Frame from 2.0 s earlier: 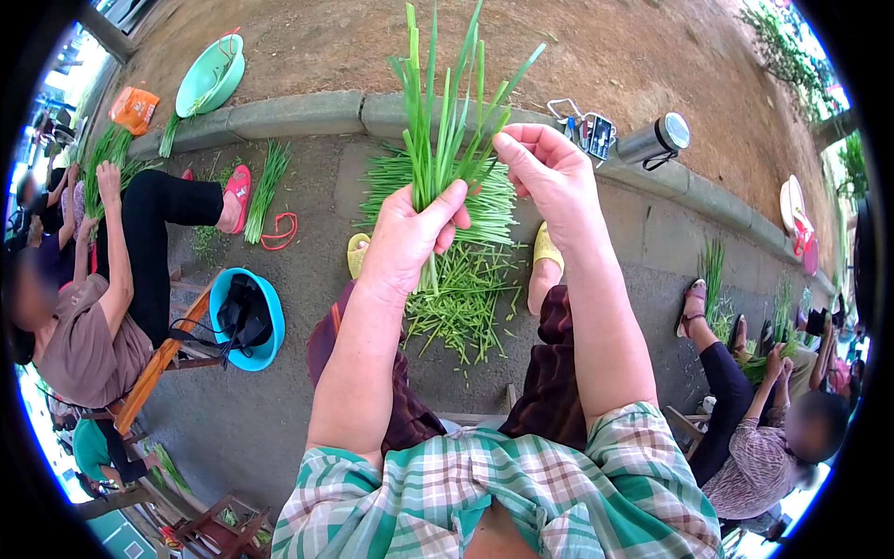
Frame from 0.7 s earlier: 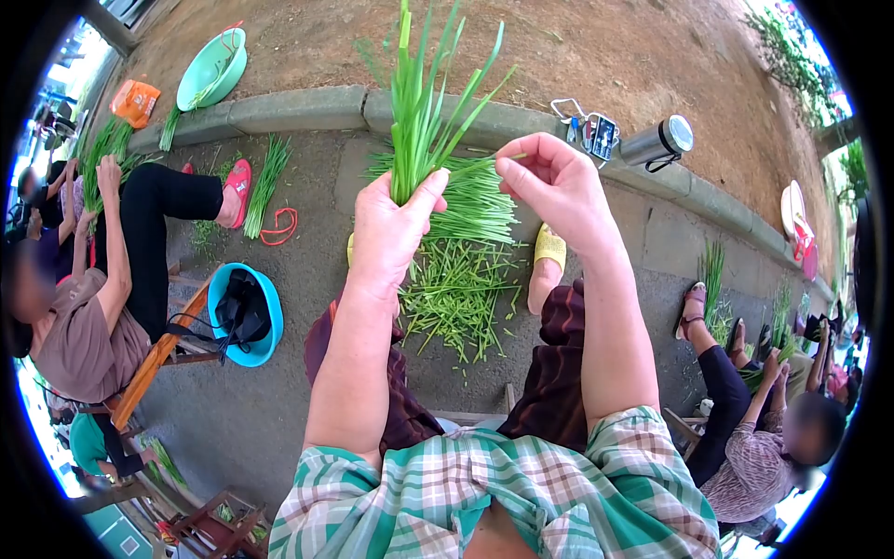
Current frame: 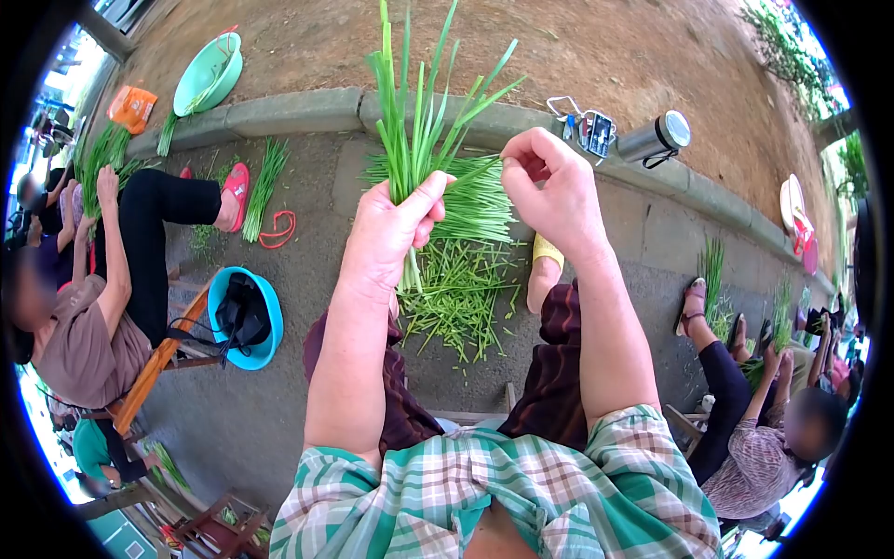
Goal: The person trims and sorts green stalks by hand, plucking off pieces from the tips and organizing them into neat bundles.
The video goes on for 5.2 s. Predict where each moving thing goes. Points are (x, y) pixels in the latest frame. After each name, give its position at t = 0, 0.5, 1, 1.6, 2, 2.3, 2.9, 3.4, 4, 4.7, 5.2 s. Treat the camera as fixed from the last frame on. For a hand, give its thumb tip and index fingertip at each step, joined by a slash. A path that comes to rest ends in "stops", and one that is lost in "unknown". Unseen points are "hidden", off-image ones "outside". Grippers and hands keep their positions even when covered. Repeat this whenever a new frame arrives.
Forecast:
bunch of green stalks: (412, 157) (418, 157) (421, 156) (396, 155) (395, 154) (397, 153) (414, 152) (482, 181) (415, 154) (430, 163) (465, 169)
left hand: (438, 176)/(448, 184) (448, 180)/(453, 187) (447, 192)/(448, 198) (421, 174)/(433, 184) (419, 171)/(430, 181) (424, 174)/(436, 185) (422, 157)/(449, 179) (476, 206)/(458, 244) (423, 165)/(441, 186) (433, 172)/(452, 195) (459, 200)/(455, 217)
right hand: (512, 168)/(513, 158) (514, 158)/(515, 156) (554, 118)/(546, 97) (539, 150)/(538, 138) (543, 152)/(541, 141) (579, 126)/(574, 121) (504, 203)/(484, 200) (569, 110)/(553, 99) (548, 150)/(547, 141) (562, 141)/(564, 139) (584, 117)/(569, 102)

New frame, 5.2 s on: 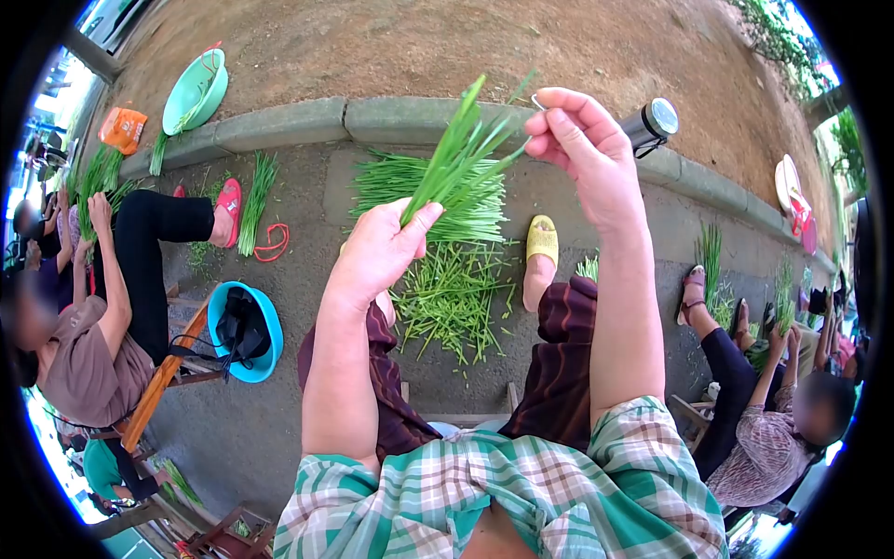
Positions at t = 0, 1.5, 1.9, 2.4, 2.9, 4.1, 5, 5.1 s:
bunch of green stalks: (441, 173) (443, 183) (421, 167) (421, 153) (438, 166) (398, 158) (486, 170) (492, 162)
left hand: (437, 205)/(436, 223) (450, 200)/(456, 222) (429, 187)/(446, 207) (404, 194)/(395, 174) (412, 204)/(407, 177) (408, 163)/(440, 169) (482, 219)/(486, 222) (480, 216)/(484, 218)
right hand: (557, 111)/(542, 97) (535, 119)/(533, 121) (551, 117)/(535, 108) (501, 166)/(486, 171) (540, 120)/(526, 120) (488, 160)/(475, 157) (515, 130)/(489, 116) (524, 124)/(498, 111)

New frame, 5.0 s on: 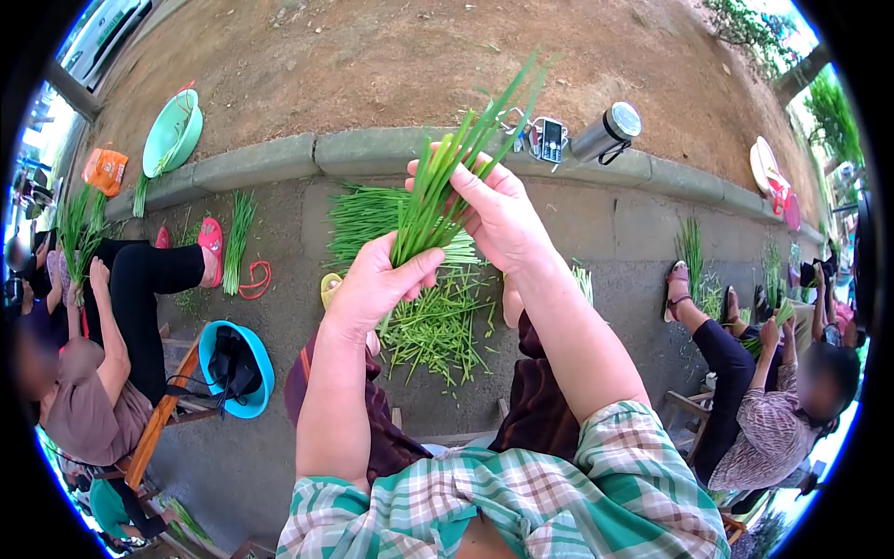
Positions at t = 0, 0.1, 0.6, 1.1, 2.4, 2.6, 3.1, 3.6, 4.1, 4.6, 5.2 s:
bunch of green stalks: (436, 203) (441, 194) (422, 200) (388, 196) (368, 210) (378, 207) (324, 197) (305, 189) (340, 182) (322, 202) (323, 180)
left hand: (437, 249)/(443, 251) (436, 247)/(442, 247) (401, 249)/(402, 250) (376, 241)/(379, 244) (361, 247)/(364, 244) (376, 247)/(380, 244) (340, 212)/(367, 212) (330, 190)/(340, 165) (391, 203)/(395, 197) (348, 198)/(343, 178) (359, 200)/(351, 166)
right hand: (458, 161)/(434, 150) (466, 155)/(441, 144) (537, 120)/(501, 116) (522, 129)/(508, 134) (529, 156)/(531, 155) (542, 131)/(537, 131) (450, 223)/(454, 238) (368, 262)/(378, 234) (402, 227)/(409, 207) (385, 256)/(392, 222) (387, 242)/(391, 245)

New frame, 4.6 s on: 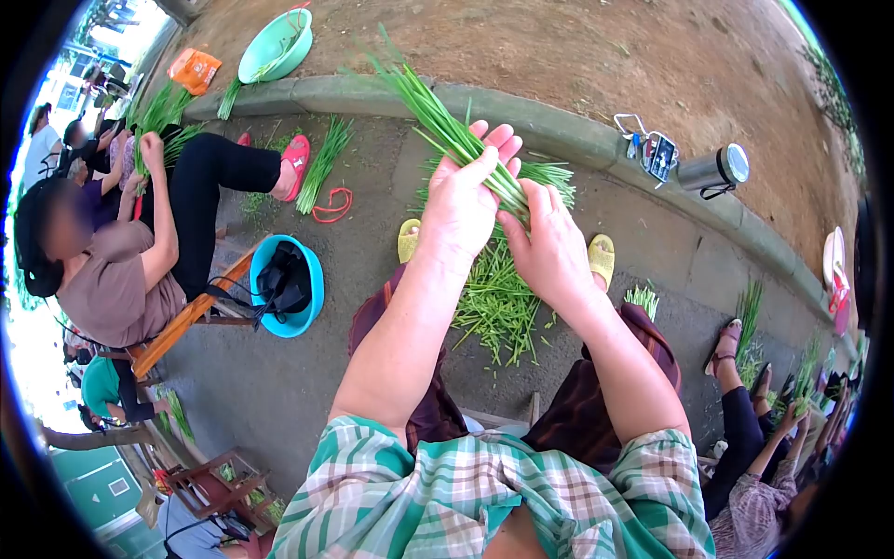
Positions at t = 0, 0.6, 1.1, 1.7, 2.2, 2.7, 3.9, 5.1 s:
bunch of green stalks: (458, 143) (469, 120) (460, 128) (451, 155) (480, 166) (522, 160) (641, 140) (647, 344)
left hand: (490, 147)/(486, 126) (506, 152)/(502, 116) (478, 135)/(480, 110) (424, 113)/(428, 86) (388, 109)/(401, 86) (374, 106)/(396, 85) (399, 112)/(399, 114) (553, 193)/(547, 189)
right hand: (508, 216)/(524, 185) (516, 204)/(515, 208) (498, 243)/(518, 250) (514, 243)/(532, 245) (553, 230)/(567, 230) (579, 216)/(592, 217) (655, 202)/(663, 210) (643, 326)/(638, 319)

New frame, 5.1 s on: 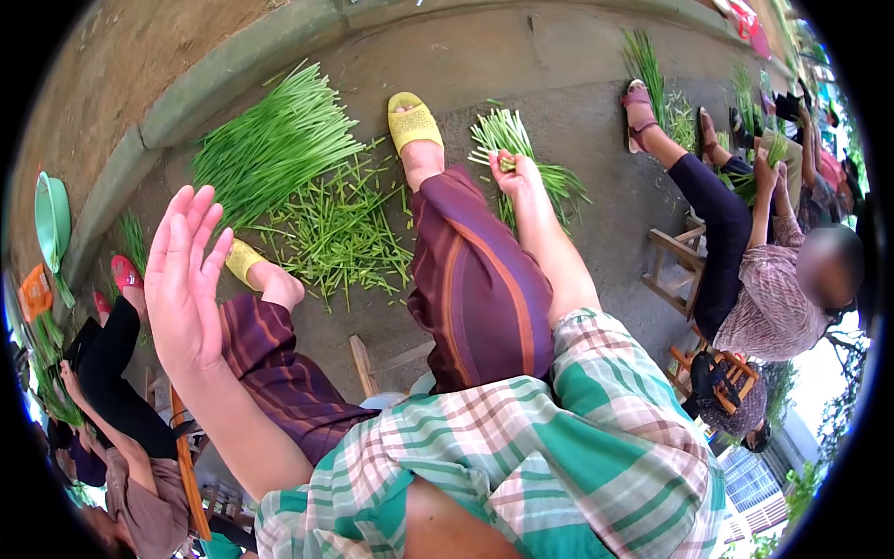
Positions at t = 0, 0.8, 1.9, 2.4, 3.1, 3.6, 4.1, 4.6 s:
bunch of green stalks: hidden hidden hidden hidden hidden hidden (292, 172) (255, 179)
left hand: (168, 218)/(191, 189) (158, 272)/(178, 225) (295, 356)/(266, 275) (257, 388)/(242, 323) (230, 383)/(214, 320) (247, 385)/(210, 318) (242, 377)/(203, 315) (233, 374)/(217, 310)
right hand: (515, 154)/(504, 151) (500, 175)/(532, 127) (425, 115)/(428, 101) (332, 152)/(328, 142) (349, 154)/(342, 149) (343, 152)/(338, 148) (331, 151)/(331, 139) (282, 161)/(300, 185)

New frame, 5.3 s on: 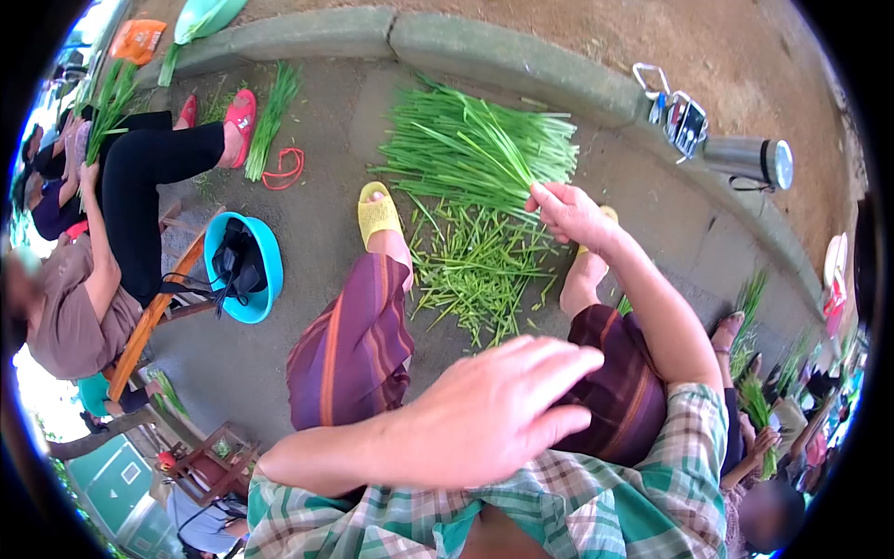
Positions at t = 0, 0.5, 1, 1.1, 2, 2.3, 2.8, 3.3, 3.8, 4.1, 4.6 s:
bunch of green stalks: (496, 151) (560, 134) (551, 470) (501, 541) outside outside outside outside outside outside (380, 557)
left hand: (580, 419)/(597, 353) (606, 297)/(613, 220) (507, 540)/(568, 505) outside/(527, 549) outside outside outside outside outside/(427, 556) outside/(420, 552) outside/(396, 546)
right hand: (532, 187)/(532, 212) (608, 289)/(610, 287) (525, 495)/(516, 466) (512, 536)/(481, 509) outside outside (463, 540)/(428, 531) outside outside outside outside

